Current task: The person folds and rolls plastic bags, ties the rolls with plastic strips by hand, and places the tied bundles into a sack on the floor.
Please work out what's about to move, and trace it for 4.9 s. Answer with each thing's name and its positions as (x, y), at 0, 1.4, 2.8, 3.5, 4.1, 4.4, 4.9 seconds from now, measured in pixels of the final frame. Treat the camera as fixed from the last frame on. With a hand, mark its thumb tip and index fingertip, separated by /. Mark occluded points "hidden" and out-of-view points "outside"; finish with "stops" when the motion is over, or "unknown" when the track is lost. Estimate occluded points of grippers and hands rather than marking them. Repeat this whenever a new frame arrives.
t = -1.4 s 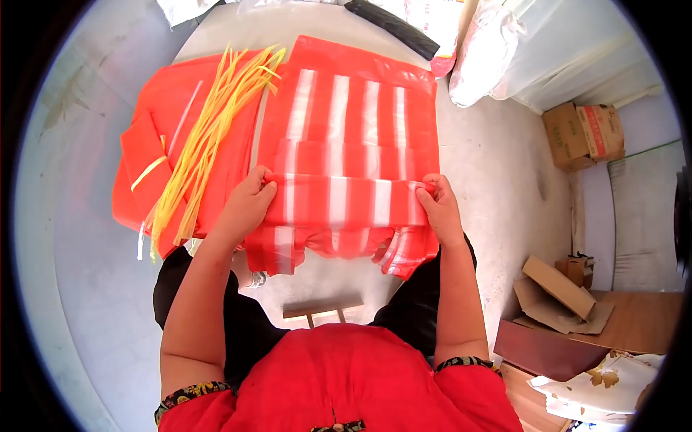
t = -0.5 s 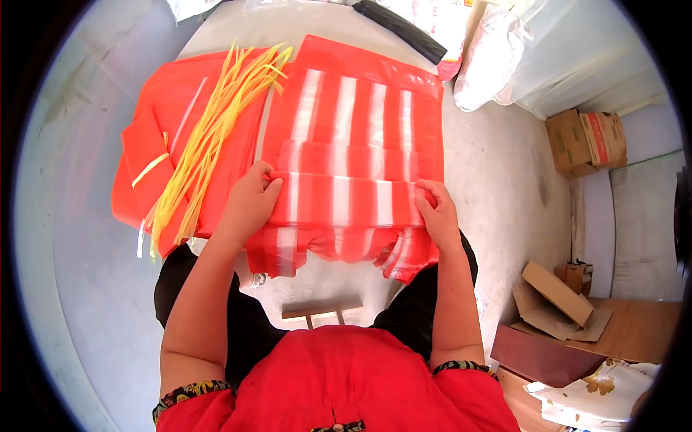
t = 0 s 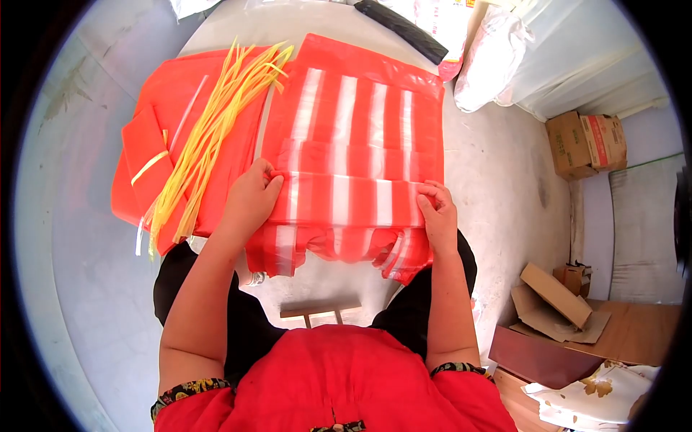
folded red-and-white striped plastic bags: (348, 200) (349, 200) (348, 194) (347, 192) (353, 192) (345, 179) (352, 174)
left hand: (279, 177)/(269, 174) (280, 178)/(266, 177) (296, 217)/(314, 180) (292, 213)/(314, 182) (293, 193)/(301, 160) (324, 196)/(339, 164) (310, 177)/(326, 158)
right hand: (420, 196)/(419, 189) (420, 198)/(419, 187) (393, 219)/(383, 189) (392, 215)/(382, 186) (420, 198)/(416, 184) (357, 205)/(350, 166) (392, 187)/(380, 170)

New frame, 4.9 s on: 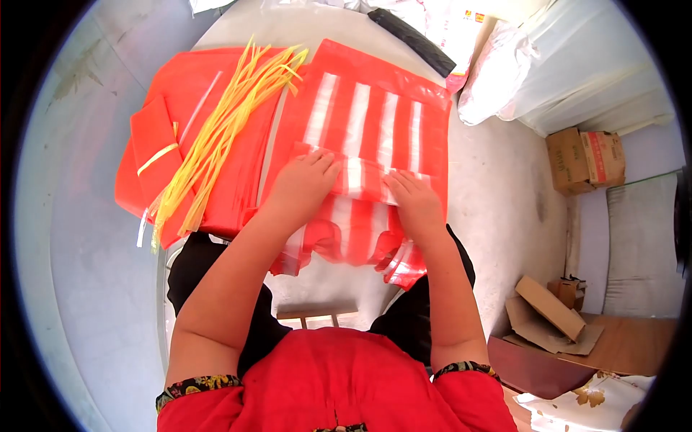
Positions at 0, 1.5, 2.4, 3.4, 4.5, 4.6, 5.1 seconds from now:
folded red-and-white striped plastic bags: (362, 179) (327, 175) (331, 181) (320, 174) (322, 169) (321, 171) (322, 177)
left hand: (321, 180)/(338, 162) (310, 193)/(324, 160) (309, 194)/(325, 169) (321, 211)/(327, 175) (311, 238)/(323, 198) (311, 238)/(323, 198) (297, 245)/(320, 223)
right hand: (400, 194)/(388, 176) (335, 189)/(336, 181) (377, 149)/(388, 130) (314, 156)/(319, 124) (332, 142)/(348, 113) (332, 159)/(355, 128) (308, 174)/(351, 133)

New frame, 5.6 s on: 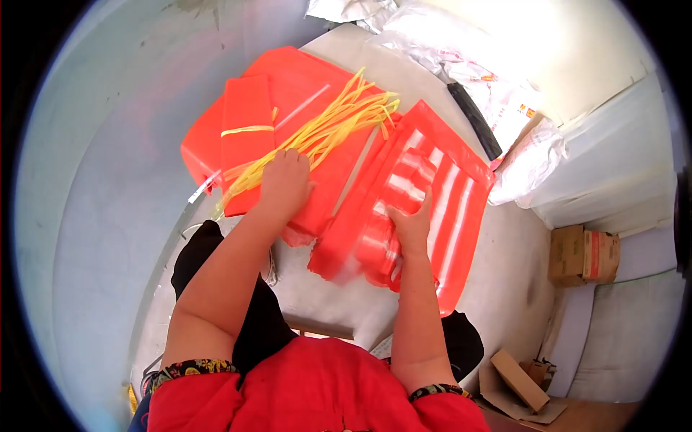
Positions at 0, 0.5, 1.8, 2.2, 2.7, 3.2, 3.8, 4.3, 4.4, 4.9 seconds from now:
yellow plastic tie strip: hidden (365, 173) (411, 230) (421, 231) (422, 233) (398, 188) (392, 186) (404, 202) (408, 197) (410, 205)
left hand: (309, 182)/(301, 167) (358, 197)/(352, 194) (392, 220)/(393, 196) (387, 213)/(386, 191) (384, 218)/(380, 195) (384, 214)/(375, 198) (374, 197)/(371, 192) (397, 201)/(402, 193) (397, 199)/(396, 195) (405, 204)/(402, 202)
right hand: (388, 205)/(427, 186) (402, 205)/(411, 195) (438, 253)/(438, 259) (440, 235)/(426, 239) (451, 229)/(438, 224) (395, 205)/(395, 189) (386, 206)/(387, 192) (396, 197)/(391, 194) (404, 198)/(400, 193) (418, 213)/(415, 201)

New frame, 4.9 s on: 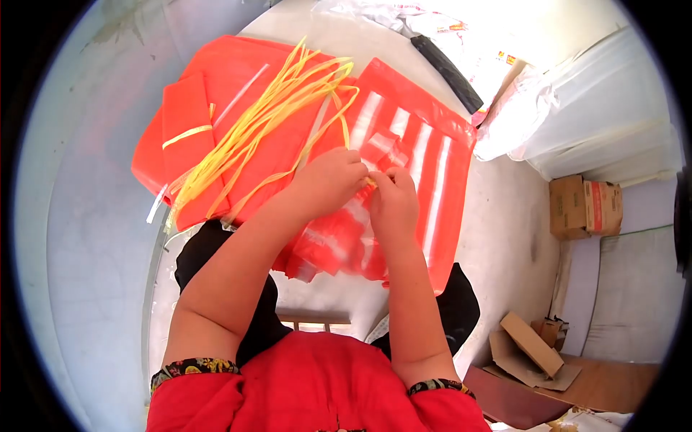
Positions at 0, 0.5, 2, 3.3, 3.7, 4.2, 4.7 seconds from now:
folded red-and-white striped plastic bags: (353, 203) (353, 204) (350, 202) (340, 206) stops
yellow plastic tie strip: (369, 181) (370, 178) (350, 179) (347, 177) (346, 182) (345, 184) (341, 187)
left hand: (361, 182)/(358, 179) (359, 173)/(358, 170) (340, 182)/(337, 173) (345, 180)/(332, 184) (335, 189)/(330, 188) (337, 181)/(332, 186) (321, 165)/(316, 168)
right hand: (381, 189)/(375, 176) (375, 179)/(372, 175) (362, 172)/(356, 187) (346, 194)/(347, 180) (347, 190)/(342, 176) (341, 187)/(348, 169) (355, 202)/(359, 182)

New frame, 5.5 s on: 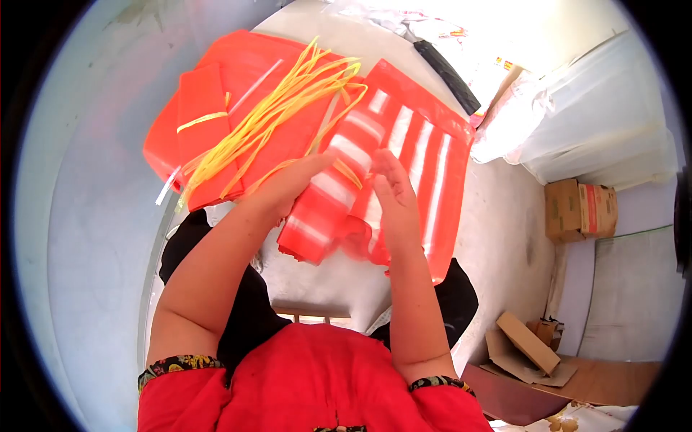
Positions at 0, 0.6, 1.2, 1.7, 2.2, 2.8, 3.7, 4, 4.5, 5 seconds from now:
folded red-and-white striped plastic bags: (335, 184) (409, 192) (395, 207) (383, 195) (381, 194) (382, 193) (384, 193) (385, 192) (415, 213) (488, 340)
yellow plastic tie strip: (346, 173) (414, 180) (410, 195) (389, 178) (394, 186) (395, 186) (396, 183) (398, 182) (426, 189) (494, 331)
left hand: (340, 165)/(345, 167) (386, 210)/(390, 188) (374, 204)/(383, 182) (375, 215)/(383, 182) (360, 231)/(375, 196) (338, 241)/(361, 216) (334, 245)/(350, 204) (340, 224)/(345, 200) (361, 199)/(369, 173) (359, 200)/(373, 177)
right hand: (378, 173)/(393, 150) (430, 193)/(450, 180) (440, 204)/(448, 189) (390, 184)/(396, 164) (397, 167)/(411, 148) (406, 155)/(418, 142) (396, 217)/(410, 193) (407, 200)/(418, 189) (436, 214)/(435, 196) (494, 347)/(499, 334)

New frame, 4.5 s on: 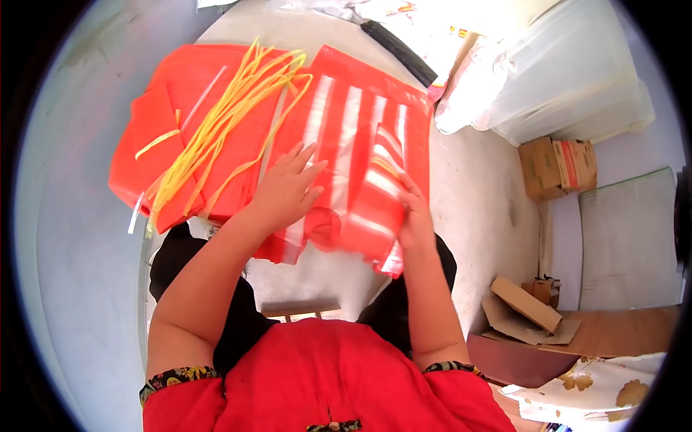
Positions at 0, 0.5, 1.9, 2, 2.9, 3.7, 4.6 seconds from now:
folded red-and-white striped plastic bags: (378, 194) (481, 310) (412, 321) (412, 320) (412, 322) hidden hidden
yellow plastic tie strip: (386, 168) (486, 300) (408, 325) (408, 325) hidden hidden hidden
right hand: (400, 191)/(397, 174) (489, 315)/(492, 302) (390, 348)/(395, 334) (389, 349)/(393, 334) (410, 313)/(418, 301) (459, 252)/(464, 245) (453, 255)/(455, 252)

